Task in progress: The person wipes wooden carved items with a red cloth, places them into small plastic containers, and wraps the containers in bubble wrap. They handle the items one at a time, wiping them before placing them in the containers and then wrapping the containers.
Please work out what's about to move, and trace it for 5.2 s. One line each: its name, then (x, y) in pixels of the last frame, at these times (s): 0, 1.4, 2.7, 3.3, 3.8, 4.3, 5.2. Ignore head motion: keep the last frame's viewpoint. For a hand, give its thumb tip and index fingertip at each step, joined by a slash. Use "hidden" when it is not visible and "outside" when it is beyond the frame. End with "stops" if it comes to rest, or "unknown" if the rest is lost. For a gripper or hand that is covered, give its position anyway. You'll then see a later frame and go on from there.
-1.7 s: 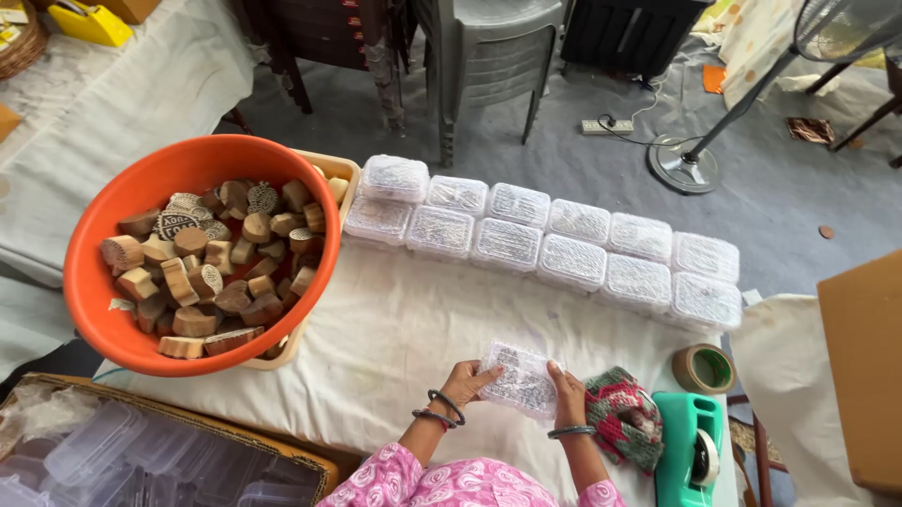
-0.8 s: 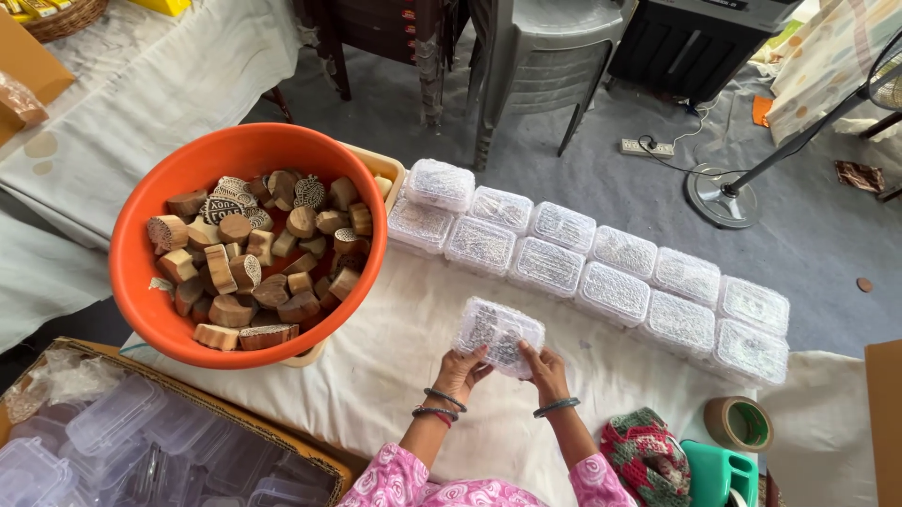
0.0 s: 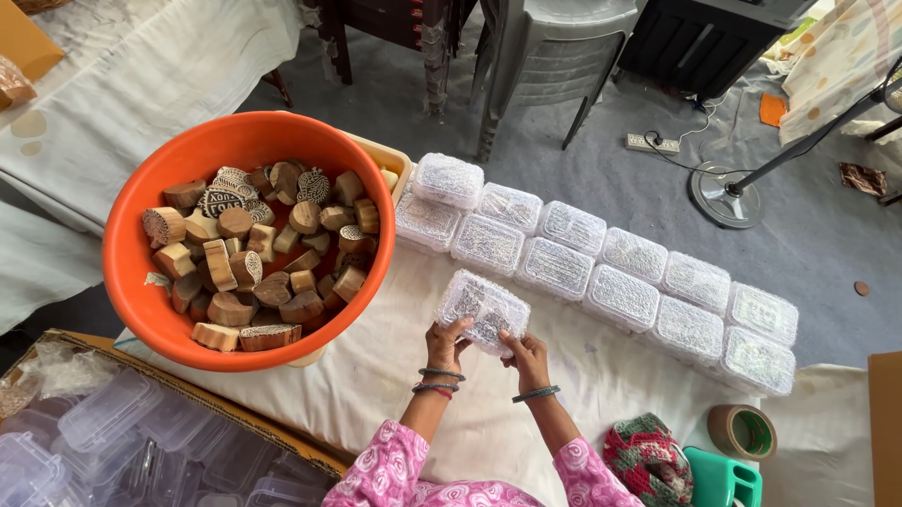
bubble-wrapped plastic container: (482, 313) (425, 209) (435, 211) stops
red and green cloth: (648, 459) (648, 459) (648, 459) (648, 459) (648, 459) (658, 460) (626, 403)
carved wooden owl block: hidden hidden hidden hidden hidden (407, 278) (533, 380)
left hand: (467, 320)/(461, 309) (421, 206)/(377, 203) (481, 293)/(467, 298) (232, 229)/(213, 231) (259, 238)/(237, 232) (380, 272)/(400, 255) (526, 356)/(543, 358)
right hand: (504, 332)/(500, 340) (510, 370)/(506, 369) (570, 425)/(584, 408) (574, 428)/(582, 414) (576, 423)/(582, 415) (595, 431)/(608, 417) (628, 416)/(636, 410)

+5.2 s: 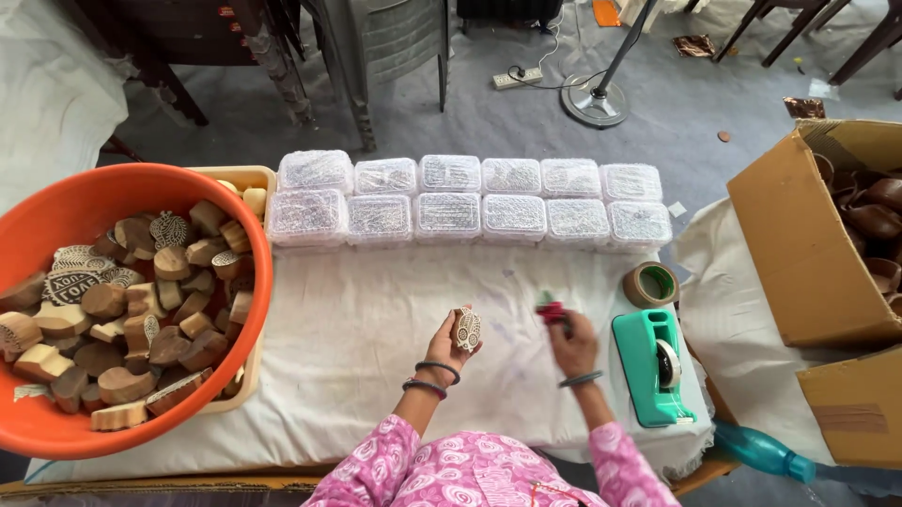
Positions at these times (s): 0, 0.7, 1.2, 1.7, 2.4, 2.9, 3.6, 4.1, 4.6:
red and green cloth: (551, 311) (476, 338) (519, 313) (500, 316) (501, 337) (522, 312) (494, 364) (517, 310) (506, 354)
carved wooden owl block: (467, 330) (468, 298) (471, 305) (493, 338) (492, 304) (499, 316) (486, 304) (501, 314) (486, 294)
left hand: (451, 311)/(468, 306) (451, 288)/(473, 286) (450, 285)/(474, 290) (495, 315)/(500, 327) (472, 293)/(487, 296) (492, 304)/(498, 292) (472, 298)/(478, 285) (496, 310)/(503, 292) (475, 297)/(468, 275)
right hand: (556, 322)/(561, 313) (479, 343)/(474, 323) (525, 294)/(521, 287) (503, 296)/(492, 297) (502, 328)/(504, 317) (525, 295)/(518, 286) (502, 342)/(499, 328) (526, 283)/(510, 285) (517, 337)/(517, 325)

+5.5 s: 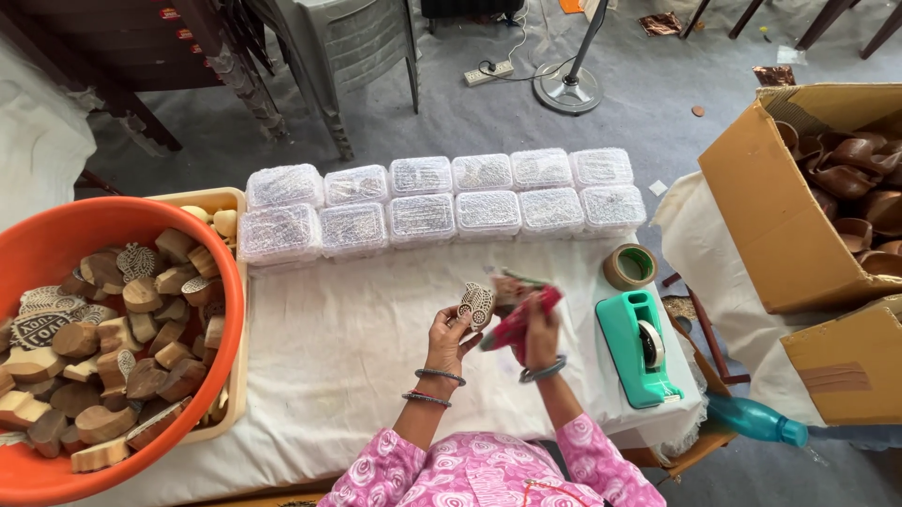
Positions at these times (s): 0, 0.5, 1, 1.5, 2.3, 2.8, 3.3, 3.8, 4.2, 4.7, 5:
red and green cloth: (516, 315) (513, 316) (509, 327) (497, 353) (485, 349) (479, 345) (486, 334) (520, 327) (486, 359) (471, 333) (478, 333)
carved wooden owl block: (476, 304) (495, 324) (488, 321) (484, 315) (468, 307) (474, 299) (475, 302) (476, 321) (469, 315) (463, 325) (460, 331)
left hand: (466, 312)/(463, 307) (489, 333)/(493, 320) (478, 327)/(476, 308) (466, 319)/(469, 312) (475, 316)/(463, 296) (463, 307)/(468, 304) (459, 308)/(478, 309) (487, 334)/(453, 293) (461, 312)/(470, 299) (443, 312)/(459, 293) (448, 316)/(468, 315)
right hand: (529, 300)/(522, 303) (507, 278)/(499, 286) (498, 297)/(491, 302) (495, 320)/(494, 313) (488, 329)/(487, 316) (491, 351)/(480, 320) (485, 334)/(481, 313) (531, 314)/(531, 309) (485, 338)/(487, 327) (474, 355)/(456, 326) (477, 309)/(474, 300)

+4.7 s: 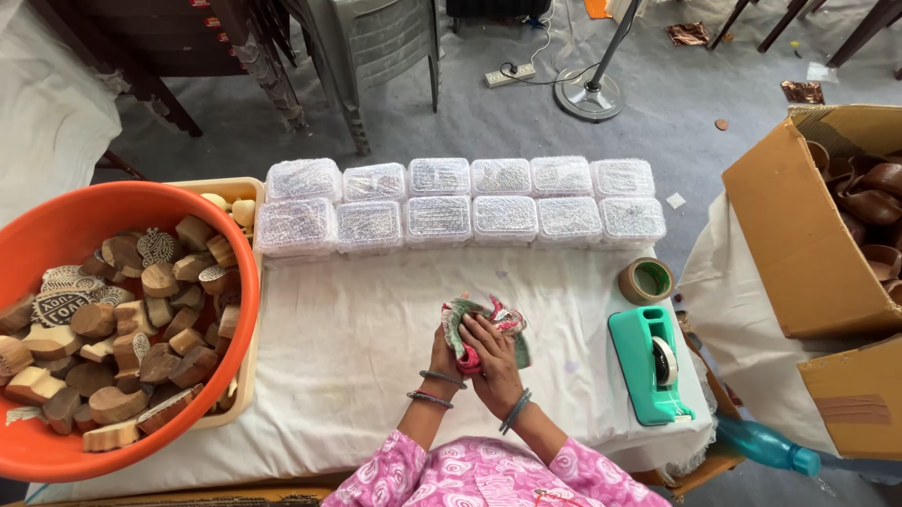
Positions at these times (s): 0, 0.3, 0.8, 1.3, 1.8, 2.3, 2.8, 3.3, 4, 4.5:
red and green cloth: (476, 335) (483, 336) (491, 358) (477, 347) (489, 376) (470, 363) (492, 348) (504, 354) (514, 345) (520, 309)
carved wooden owl block: (468, 327) (464, 332) (470, 330) (468, 325) (472, 341) (453, 338) (475, 330) (480, 316) (476, 316) (494, 326)
left hand: (449, 313)/(466, 294) (453, 316)/(473, 317) (458, 314)/(477, 308) (453, 316)/(480, 316) (453, 315)/(490, 325) (428, 316)/(466, 321) (455, 322)/(471, 302) (473, 325)/(467, 313) (472, 324)/(462, 311) (493, 338)/(487, 325)
right hand: (477, 358)/(461, 327) (482, 311)/(480, 302) (486, 331)/(489, 326) (487, 353)/(472, 326) (493, 369)/(479, 359) (479, 371)/(467, 341) (473, 356)/(495, 319) (504, 322)/(508, 306) (527, 331)/(527, 311) (513, 296)/(502, 296)

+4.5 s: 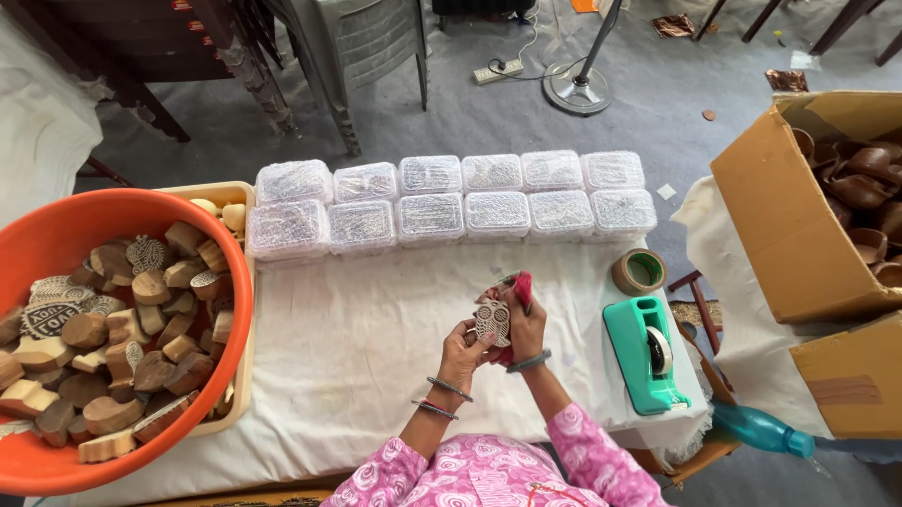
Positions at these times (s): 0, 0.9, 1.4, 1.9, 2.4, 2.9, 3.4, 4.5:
red and green cloth: (517, 303) (515, 343) (492, 363) (512, 387) (512, 387) (497, 384) (510, 360) (509, 343)
carved wooden owl block: (492, 321) (460, 309) (450, 314) (482, 321) (522, 306) (520, 299) stops
left hand: (491, 333)/(485, 321) (464, 316)/(451, 301) (445, 314)/(433, 304) (473, 329)/(459, 321) (459, 358)/(452, 349) (419, 407)/(415, 400) (372, 415)/(371, 406) (79, 391)/(61, 385)
right hand: (510, 290)/(499, 291) (514, 311)/(513, 307) (510, 362)/(489, 337) (488, 333)/(494, 320) (531, 300)/(531, 292) (491, 394)/(485, 358) (515, 353)/(509, 334) (512, 345)/(516, 325)

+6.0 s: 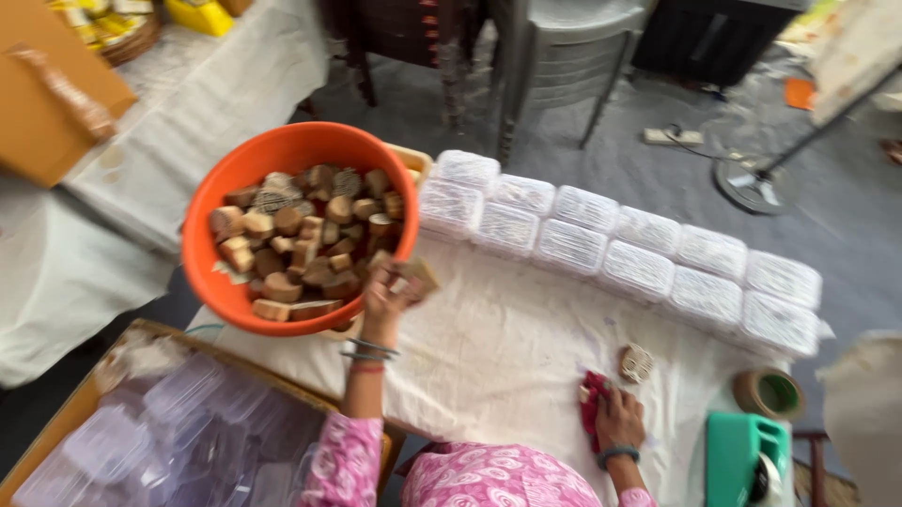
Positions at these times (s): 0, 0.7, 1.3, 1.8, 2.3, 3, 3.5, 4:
red and green cloth: (592, 403) (580, 389) (577, 384) (614, 374) (567, 389) (589, 396) (573, 391) (572, 394)
small carved wooden block: (414, 280) (554, 337) (562, 374) (577, 377) (550, 362) (584, 379) (536, 361) hidden
left hand: (415, 282)/(406, 265) (550, 346)/(546, 318) (556, 359)/(569, 370) (597, 401)/(585, 360) (544, 357)/(574, 361) (577, 380)/(583, 364) (545, 356)/(543, 343) (554, 370)/(566, 370)
right hand: (602, 396)/(610, 387) (595, 392)/(595, 375) (592, 368)/(593, 363) (631, 354)/(636, 351) (569, 377)/(577, 365) (604, 380)/(611, 377) (590, 391)/(599, 375) (578, 381)/(586, 364)

